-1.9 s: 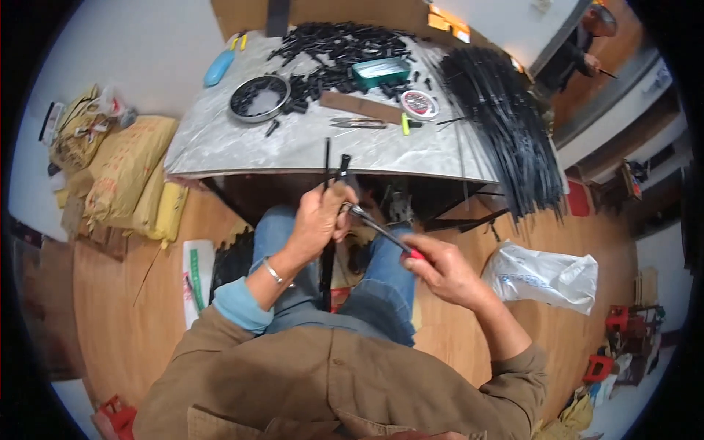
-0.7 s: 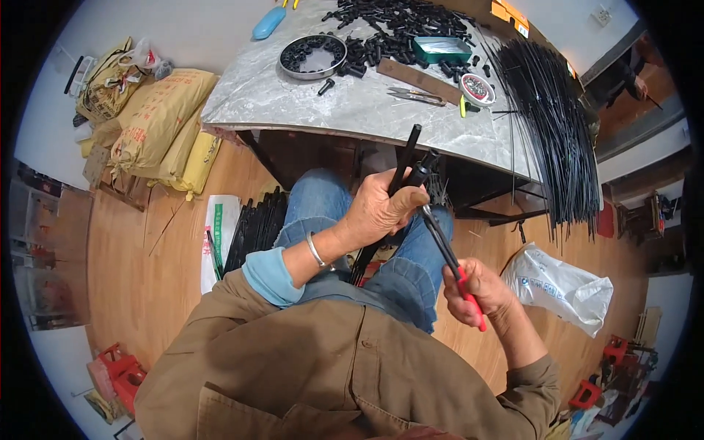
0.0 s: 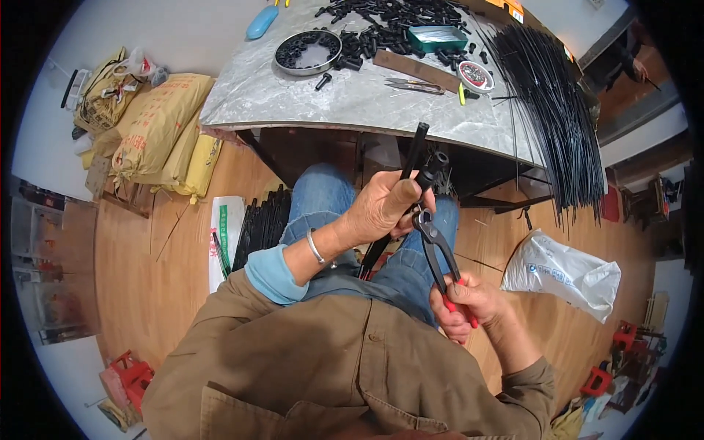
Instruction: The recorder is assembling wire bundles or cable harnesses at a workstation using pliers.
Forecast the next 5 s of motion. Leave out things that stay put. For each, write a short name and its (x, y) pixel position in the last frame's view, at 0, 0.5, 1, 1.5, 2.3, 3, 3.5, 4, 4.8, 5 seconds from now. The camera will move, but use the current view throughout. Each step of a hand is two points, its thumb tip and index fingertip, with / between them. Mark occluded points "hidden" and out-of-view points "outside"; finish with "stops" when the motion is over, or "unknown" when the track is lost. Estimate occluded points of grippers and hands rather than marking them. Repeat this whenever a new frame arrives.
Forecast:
red-handled pincer pliers: (443, 261) (444, 253) (421, 233) (471, 60) (475, 54) (446, 136) (448, 148) (451, 151) (408, 177) (451, 167)
black umbrella rib bundle: (394, 214) (389, 206) (373, 196) (384, 181) (389, 175) (380, 178) (378, 192) (382, 191) (376, 196) (369, 196)
left hand: (417, 184)/(429, 210) (412, 168)/(427, 205) (393, 135)/(407, 170) (405, 130)/(416, 161) (414, 127)/(423, 158) (397, 125)/(413, 135) (398, 141)/(414, 149) (404, 142)/(419, 153) (395, 140)/(414, 160) (379, 129)/(406, 165)
right hand: (453, 284)/(433, 305) (444, 274)/(424, 273) (447, 249)/(441, 241) (478, 74)/(485, 76) (477, 69)/(487, 73) (436, 131)/(427, 152) (422, 146)/(415, 160) (422, 148)/(416, 158) (399, 181)/(399, 169) (423, 194)/(415, 168)

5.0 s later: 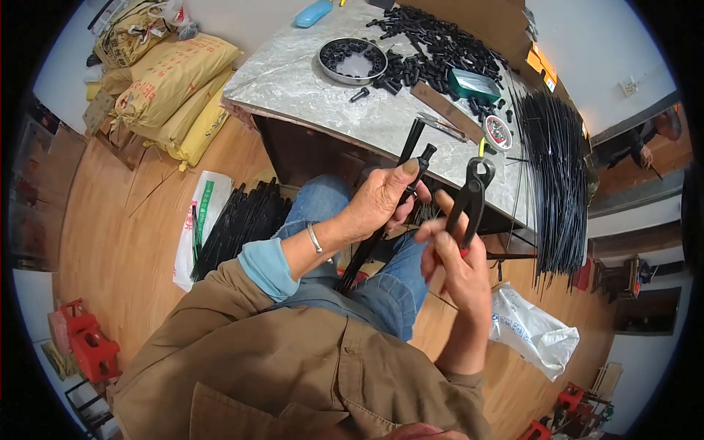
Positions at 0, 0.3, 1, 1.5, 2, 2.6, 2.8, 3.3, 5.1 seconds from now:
red-handled pincer pliers: (466, 218) (433, 262) (438, 265) (454, 268) (449, 182) (456, 159) stops
black umbrella rib bundle: (381, 223) (381, 224) (383, 226) (387, 229) (385, 210) (355, 93) (353, 87) (547, 120) (396, 255)
left hand: (412, 164)/(420, 202) (415, 167)/(424, 209) (418, 170)/(422, 209) (427, 178)/(429, 215) (428, 164)/(416, 177) outside/(346, 19) outside/(346, 12) (600, 35)/(556, 67) (453, 216)/(433, 224)
right hand: (434, 235)/(429, 208) (428, 276)/(414, 252) (425, 267)/(416, 258) (438, 275)/(429, 273) (441, 197)/(457, 194) (412, 204)/(414, 204) (360, 279)/(346, 259) (343, 284)/(331, 248) (429, 231)/(429, 228)

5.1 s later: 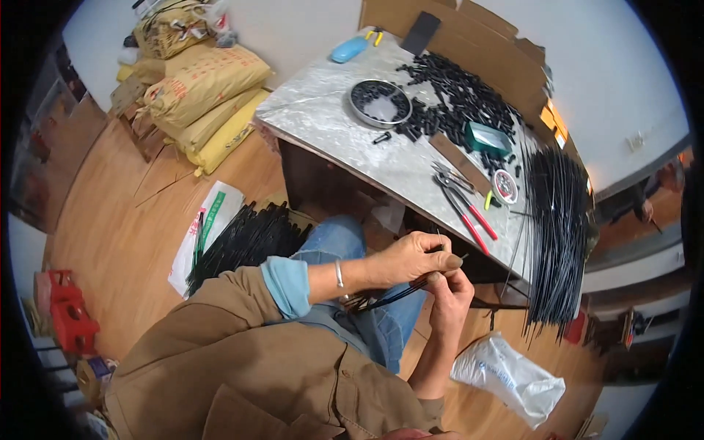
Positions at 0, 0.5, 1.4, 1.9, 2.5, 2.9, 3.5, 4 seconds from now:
black umbrella rib bundle: (398, 291) (388, 281) (392, 250) (401, 259) stops
left hand: (456, 262)/(437, 267) (446, 224)/(441, 226) (409, 123)/(404, 122) (440, 204)/(444, 212) (445, 207)/(444, 211) (451, 207)/(448, 216) (442, 211)/(445, 216) (439, 210)/(446, 216)
right hand: (432, 274)/(432, 271) (430, 257)/(430, 257) (419, 227)/(415, 228) (425, 233)/(424, 234) stops

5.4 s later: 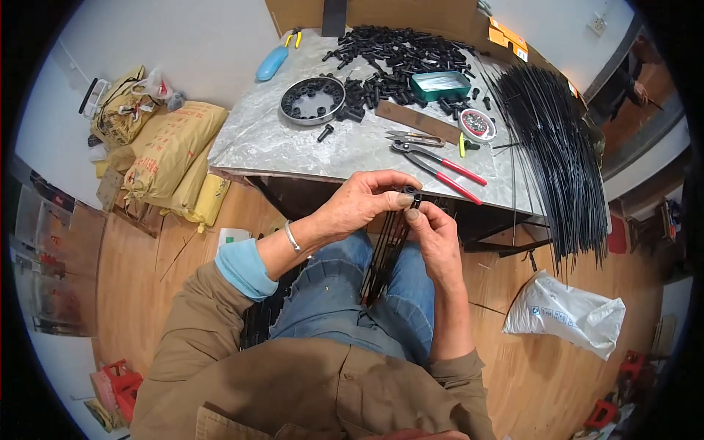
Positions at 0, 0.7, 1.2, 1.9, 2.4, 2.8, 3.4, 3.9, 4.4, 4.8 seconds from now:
black umbrella rib bundle: (387, 247) (398, 259) (395, 289) (387, 261) (371, 261) (364, 257) (351, 253) (353, 265) (351, 276) (362, 279)
small black plastic hub: (410, 195) (420, 210) (415, 268) (404, 191) (377, 199) (376, 198) (370, 195) hidden hidden hidden
left hand: (411, 200)/(420, 190) (415, 221)/(429, 205) (405, 279)/(428, 264) (412, 202)/(406, 190) (386, 210)/(386, 205) (390, 214)/(391, 218) (356, 171)/(381, 205) (356, 178)/(378, 212) (357, 185)/(377, 215) (372, 205)/(386, 225)
right hand: (411, 211)/(404, 212) (412, 226)/(415, 230) (403, 271)/(396, 261) (391, 213)/(397, 220) (387, 219)/(383, 227) (387, 221)/(380, 223) (401, 201)/(408, 203) (391, 197)/(395, 212) (391, 198)/(386, 215) (402, 207)/(398, 227)

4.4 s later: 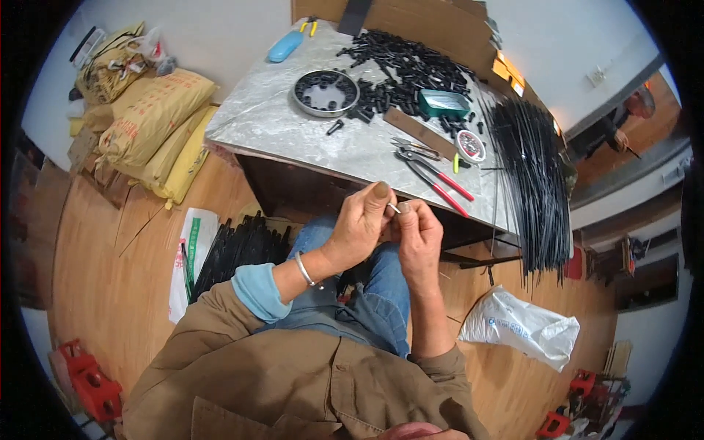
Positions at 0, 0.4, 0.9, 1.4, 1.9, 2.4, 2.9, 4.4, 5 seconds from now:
red-handled pincer pliers: (433, 177) (433, 177) (430, 173) (453, 164) (439, 218) (408, 262) (394, 283) (408, 277) (403, 272)
left hand: (380, 183)/(386, 214) (398, 204)/(395, 224) (403, 197)/(413, 215) (385, 175)/(396, 197) (384, 176)/(396, 194) (382, 191)/(390, 208) (362, 196)/(375, 230) (388, 198)/(392, 238) (393, 195)/(393, 237)
right hand: (404, 200)/(395, 215) (411, 210)/(403, 227) (436, 181)/(446, 177) (448, 179)/(455, 183) (453, 229)/(465, 222) (416, 286)/(414, 276) (401, 307)/(399, 306) (409, 285)/(388, 291) (397, 275)/(397, 302)

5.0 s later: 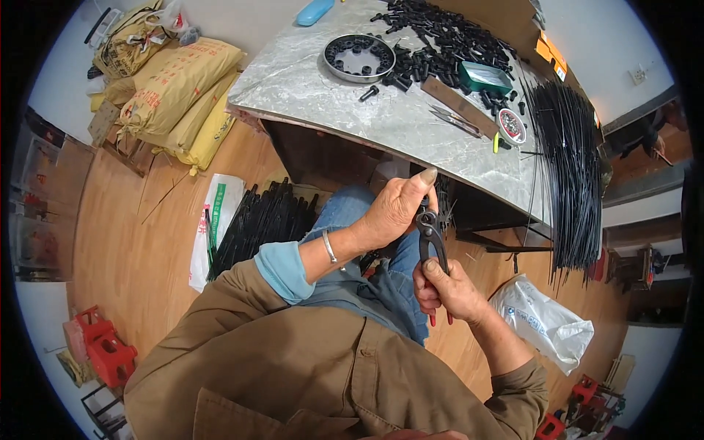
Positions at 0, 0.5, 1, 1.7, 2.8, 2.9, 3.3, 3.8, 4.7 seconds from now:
red-handled pincer pliers: (433, 256) (504, 169) (504, 109) (508, 110) (476, 182) (472, 182) (462, 193) stops
black umbrella rib bundle: (381, 253) (384, 249) (386, 223) (386, 223) (382, 251) hidden hidden hidden hidden
left hand: (432, 172)/(427, 218) (406, 158)/(417, 201) (396, 145)/(411, 189) (401, 146)/(414, 188) (426, 175)/(445, 173) (424, 179)/(442, 176) (419, 180)/(439, 179) unknown
right hand: (428, 259)/(424, 288) (501, 171)/(506, 169) (507, 118)/(513, 120) (509, 119)/(515, 121) (470, 167)/(454, 185) (464, 169)/(447, 186) (442, 182)/(433, 191) stops

